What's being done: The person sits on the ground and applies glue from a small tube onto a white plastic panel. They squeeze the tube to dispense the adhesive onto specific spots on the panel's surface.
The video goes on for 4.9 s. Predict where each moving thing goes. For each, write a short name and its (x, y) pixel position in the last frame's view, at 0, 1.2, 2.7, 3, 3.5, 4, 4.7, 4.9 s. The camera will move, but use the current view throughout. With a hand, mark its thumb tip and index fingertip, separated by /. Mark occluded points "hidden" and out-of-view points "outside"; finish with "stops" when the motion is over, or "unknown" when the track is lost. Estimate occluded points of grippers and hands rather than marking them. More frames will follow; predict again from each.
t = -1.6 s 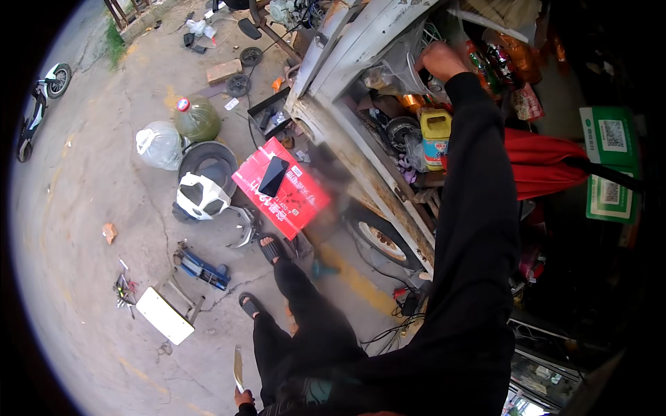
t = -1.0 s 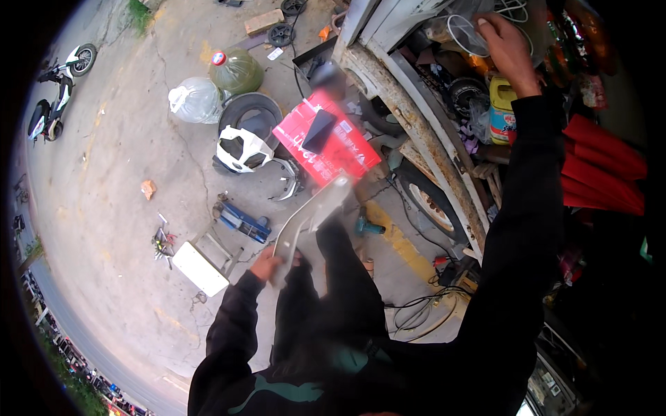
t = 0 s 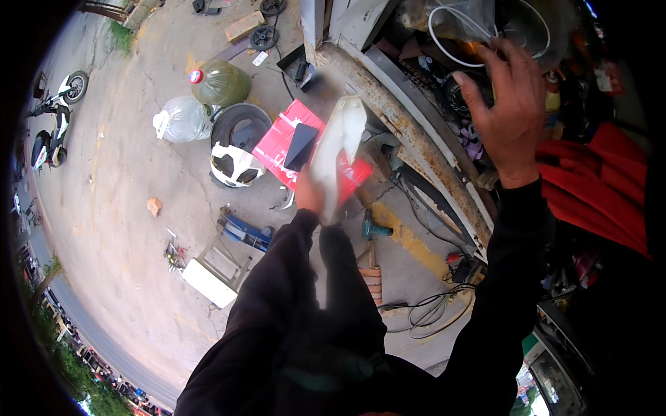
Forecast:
white plastic panel: (337, 154) (344, 165) stops
small glue tube: hidden hidden hidden hidden outside outside (451, 4) outside
left hand: (318, 183)/(305, 165) (390, 15)/(405, 11) (398, 34)/(420, 31) (387, 30)/(411, 25) outside (438, 3)/outside (450, 13)/outside outside
right hand: (463, 75)/(484, 49) outside (410, 26)/(410, 27) (420, 18)/(418, 17) outside (458, 1)/outside (510, 12)/outside (515, 13)/outside

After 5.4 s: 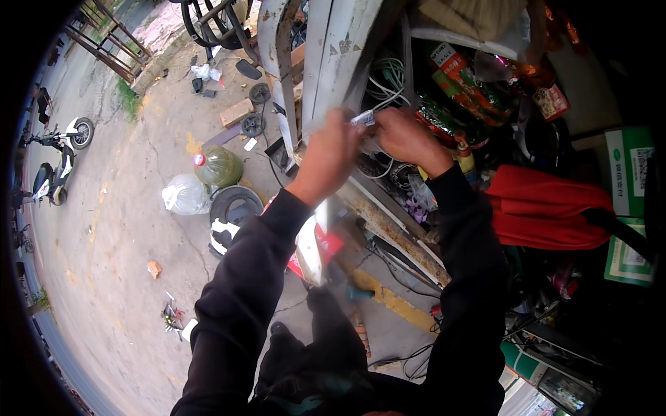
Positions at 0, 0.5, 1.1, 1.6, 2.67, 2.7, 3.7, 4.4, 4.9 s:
small glue tube: (362, 120) (365, 121) (391, 117) (393, 125) hidden hidden (459, 151) (257, 317) (272, 316)
red glue cap: hidden hidden hidden hidden hidden hidden (291, 340) (262, 326) (273, 326)
left hand: (360, 128)/(348, 120) (363, 131)/(351, 119) (390, 130)/(372, 110) (395, 141)/(375, 116) (304, 259)/(299, 256) (302, 266)/(298, 263) (291, 343)/(289, 342) (264, 325)/(263, 322) (274, 325)/(276, 320)
right hand: (378, 128)/(372, 127) (367, 138)/(375, 132) (380, 117)/(381, 113) (392, 113)/(392, 106) (394, 108)/(395, 103) (398, 109)/(398, 104) (473, 163)/(465, 147) (254, 323)/(259, 317) (271, 321)/(273, 317)

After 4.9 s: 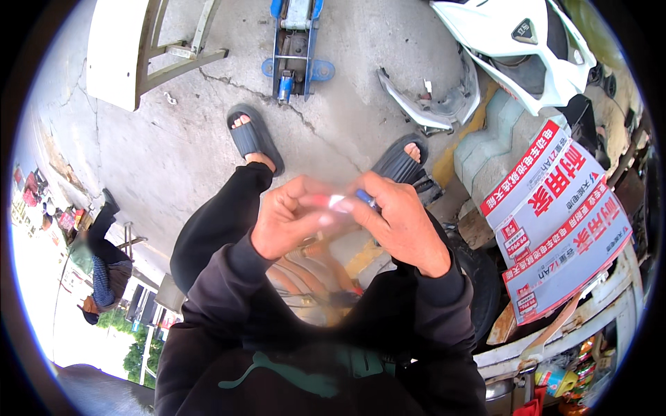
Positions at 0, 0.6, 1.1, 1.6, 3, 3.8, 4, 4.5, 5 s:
white plastic panel: (576, 302) (576, 302) (576, 302) (576, 302) (576, 302) (576, 302) (579, 296) (482, 287) (261, 91)
small glue tube: (359, 198) (409, 225) (451, 263) (468, 266) (499, 300) (474, 377) (464, 369) (449, 396) (315, 210)
red glue cap: (316, 200) (402, 202) (466, 253) (484, 250) (528, 292) (483, 379) (473, 370) (463, 402) (298, 195)
blue floor jack: (296, 47) (296, 47) (296, 47) (296, 30) outside stops
small white-topped table: (123, 50) (123, 50) (123, 50) (123, 50) (155, 78) (254, 149) stops
left hand: (331, 212)/(336, 193) (343, 264)/(342, 259) (348, 222)/(346, 200) (314, 98)/(285, 63) (195, 72)/(206, 43) (547, 337)/(549, 285) (552, 311)/(552, 292) (339, 331)/(353, 305) (273, 202)/(278, 173)
right hand: (346, 206)/(353, 196) (412, 226)/(410, 210) (463, 277)/(451, 250) (475, 270)/(470, 249) (510, 314)/(509, 279) (473, 378)/(480, 376) (462, 371)/(469, 367) (450, 400)/(459, 396) (307, 216)/(305, 196)

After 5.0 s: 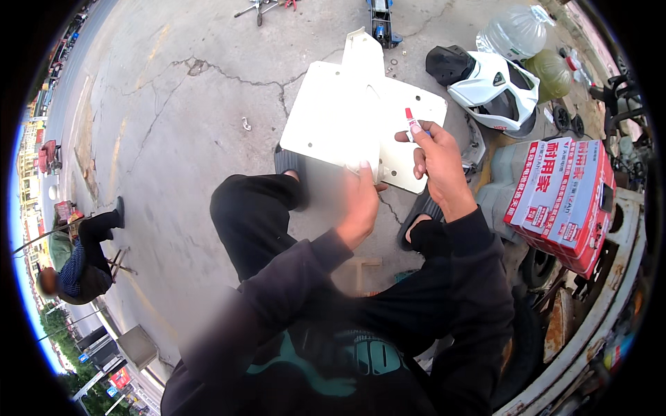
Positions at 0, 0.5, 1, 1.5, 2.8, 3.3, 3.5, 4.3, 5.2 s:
white plastic panel: (360, 104) (364, 102) (364, 102) (364, 102) (364, 102) (364, 102) (364, 102) (373, 106) (327, 55)
small glue tube: (415, 129) (415, 133) (420, 131) (416, 131) (415, 136) (419, 136) (424, 136) (468, 116) (470, 121)
red glue cap: (409, 113) (403, 122) hidden hidden hidden hidden hidden (397, 165) (397, 165)
left hand: (364, 160)/(363, 153) (402, 201)/(397, 189) (404, 124)/(405, 117) (402, 140)/(401, 132) (397, 115)/(380, 148) (405, 119)/(389, 137) (397, 115)/(387, 135) (394, 141)/(378, 149) (272, 38)/outside
right hand: (415, 124)/(406, 128) (412, 131)/(411, 132) (411, 127)/(409, 130) (418, 127)/(406, 136) (415, 132)/(405, 139) (420, 132)/(411, 138) (425, 132)/(413, 137) (469, 110)/(462, 116) (483, 121)/(465, 113)

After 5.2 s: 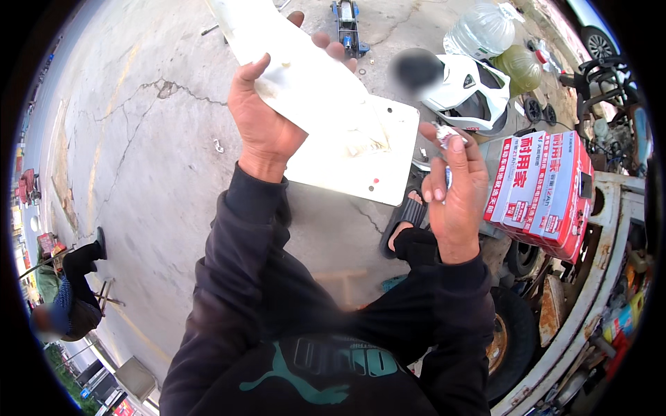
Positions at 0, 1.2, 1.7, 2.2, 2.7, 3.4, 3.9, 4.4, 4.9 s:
white plastic panel: (300, 75) (351, 104) (355, 105) (352, 108) (345, 105) (341, 106) (336, 106) stops
small glue tube: (448, 138) (387, 147) (385, 145) (387, 148) (386, 150) (389, 156) (392, 157) stops
left hand: (246, 67)/(298, 17) (255, 63)/(305, 33) (259, 65)/(309, 38) (253, 64)/(306, 36) (245, 66)/(298, 31) (235, 61)/(294, 25) stops
right hand: (461, 138)/(443, 131) (373, 149)/(381, 146) (371, 147)/(380, 140) (372, 151)/(382, 143) (375, 152)/(380, 145) (378, 161)/(384, 153) (382, 162)/(388, 155) stops

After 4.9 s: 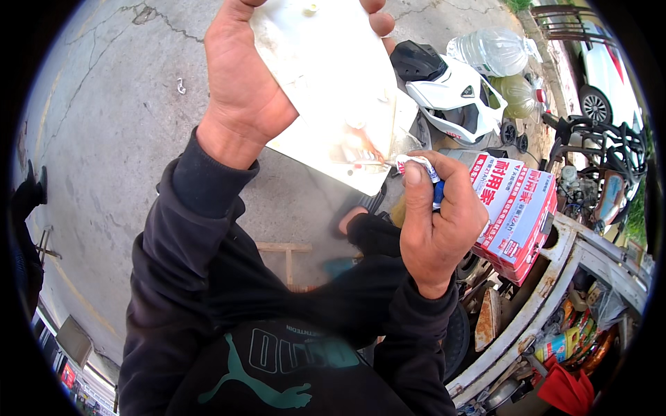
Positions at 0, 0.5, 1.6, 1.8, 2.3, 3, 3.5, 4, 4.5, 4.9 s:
white plastic panel: (329, 73) (341, 75) (363, 76) (363, 76) (365, 79) (361, 79) (361, 79) (360, 78) (358, 74) (359, 72)
small glue tube: (419, 164) (415, 161) (398, 136) (397, 135) (400, 136) (399, 139) (398, 145) (395, 146) (388, 151) (383, 160)
left hand: outside outside outside/(414, 13) outside/(411, 11) outside/(408, 17) outside/(411, 11) outside/(409, 12) outside/(403, 11) outside/(392, 8) outside/(385, 11)
right hand: (407, 164)/(417, 159) (404, 164)/(410, 154) (380, 141)/(394, 129) (380, 141)/(396, 129) (382, 143)/(397, 130) (383, 145)/(396, 134) (378, 148)/(395, 138) (378, 152)/(392, 139) (374, 157)/(383, 141) (374, 163)/(377, 146)

